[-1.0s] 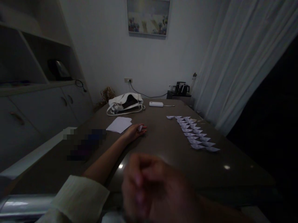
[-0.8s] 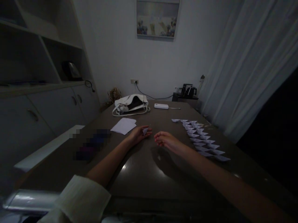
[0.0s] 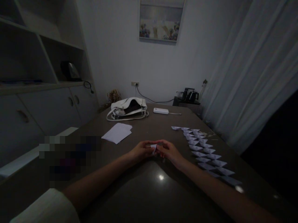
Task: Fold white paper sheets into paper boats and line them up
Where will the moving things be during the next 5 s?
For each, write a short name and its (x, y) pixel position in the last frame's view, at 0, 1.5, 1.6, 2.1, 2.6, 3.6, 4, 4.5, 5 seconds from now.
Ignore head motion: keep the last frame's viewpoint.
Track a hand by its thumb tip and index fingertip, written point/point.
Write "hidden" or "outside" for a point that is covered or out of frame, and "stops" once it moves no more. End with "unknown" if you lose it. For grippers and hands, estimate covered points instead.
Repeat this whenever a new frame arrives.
left hand: (157, 148)/(157, 143) (156, 153)/(155, 150) stops
right hand: (156, 145)/(155, 145) (156, 150)/(155, 146) stops

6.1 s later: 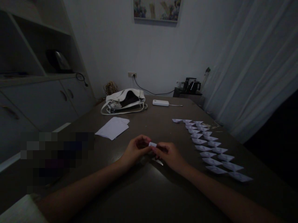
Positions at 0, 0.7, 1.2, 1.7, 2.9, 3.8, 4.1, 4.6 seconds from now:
left hand: (154, 148)/(150, 142) (154, 144)/(152, 149) (155, 146)/(152, 149) (154, 145)/(150, 153) (155, 144)/(151, 152) (155, 145)/(152, 153) (154, 143)/(149, 151) (155, 145)/(149, 152)
right hand: (152, 148)/(152, 153) (153, 149)/(154, 156) (152, 152)/(151, 158) (153, 150)/(154, 158) (155, 147)/(156, 152) (155, 148)/(154, 158) (158, 144)/(157, 151) (156, 147)/(158, 150)

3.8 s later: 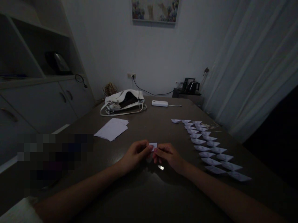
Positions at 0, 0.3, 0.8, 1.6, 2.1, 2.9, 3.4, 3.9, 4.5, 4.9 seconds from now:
folded white paper boat: (153, 147) (152, 144) (152, 146) (153, 148) (155, 154) (154, 153) (154, 149) (153, 147) (152, 148) (151, 149)
left hand: (154, 146)/(150, 154) (153, 144)/(148, 151) (153, 145)/(148, 153) (153, 147)/(150, 154) (156, 152)/(152, 160) (154, 150)/(153, 152) (151, 144)/(150, 147) (150, 144)/(149, 145) (152, 149)/(152, 149) (152, 155)/(152, 150)
right hand: (153, 149)/(153, 158) (156, 144)/(156, 152) (155, 148)/(157, 151) (155, 151)/(156, 152) (154, 149)/(155, 152) (155, 149)/(155, 151) (158, 144)/(158, 146) (154, 148)/(153, 147) (154, 147)/(156, 148) (154, 150)/(154, 151)

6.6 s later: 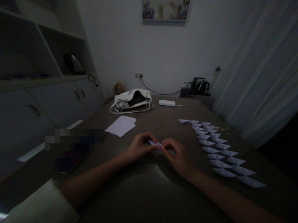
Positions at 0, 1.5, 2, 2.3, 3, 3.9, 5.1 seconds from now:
left hand: (161, 149)/(157, 143) (160, 144)/(157, 148) (161, 145)/(157, 148) (160, 144)/(156, 148) (160, 145)/(157, 150) (160, 144)/(158, 148) (160, 143)/(158, 145)
right hand: (162, 147)/(163, 149) (162, 144)/(162, 150) (161, 145)/(162, 150) (162, 143)/(164, 149) (160, 146)/(161, 151) (166, 140)/(163, 151) (161, 146)/(163, 152)

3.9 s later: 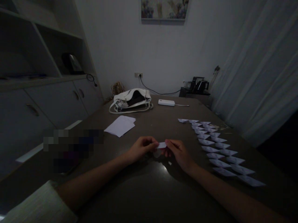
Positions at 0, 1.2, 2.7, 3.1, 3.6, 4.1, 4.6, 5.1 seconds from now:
right hand: (165, 139)/(163, 151) (160, 145)/(162, 152) (161, 144)/(163, 147) (163, 142)/(163, 145) (165, 140)/(164, 142) (165, 140)/(164, 141) (161, 144)/(161, 140) (161, 145)/(161, 139)

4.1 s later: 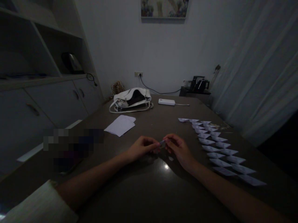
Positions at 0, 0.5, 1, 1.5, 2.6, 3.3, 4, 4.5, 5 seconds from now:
left hand: (160, 144)/(160, 149) (161, 148)/(160, 146) (160, 148)/(159, 145) (161, 148)/(160, 146) (161, 151)/(158, 147) (161, 147)/(158, 145) (159, 142)/(160, 145) (159, 142)/(163, 143) (161, 147)/(164, 146)
right hand: (165, 139)/(164, 140) (161, 144)/(161, 139) (161, 144)/(161, 139) (161, 144)/(161, 139) (161, 145)/(160, 143) (162, 146)/(163, 146) (164, 146)/(161, 143) (165, 145)/(161, 143) (163, 147)/(161, 146)

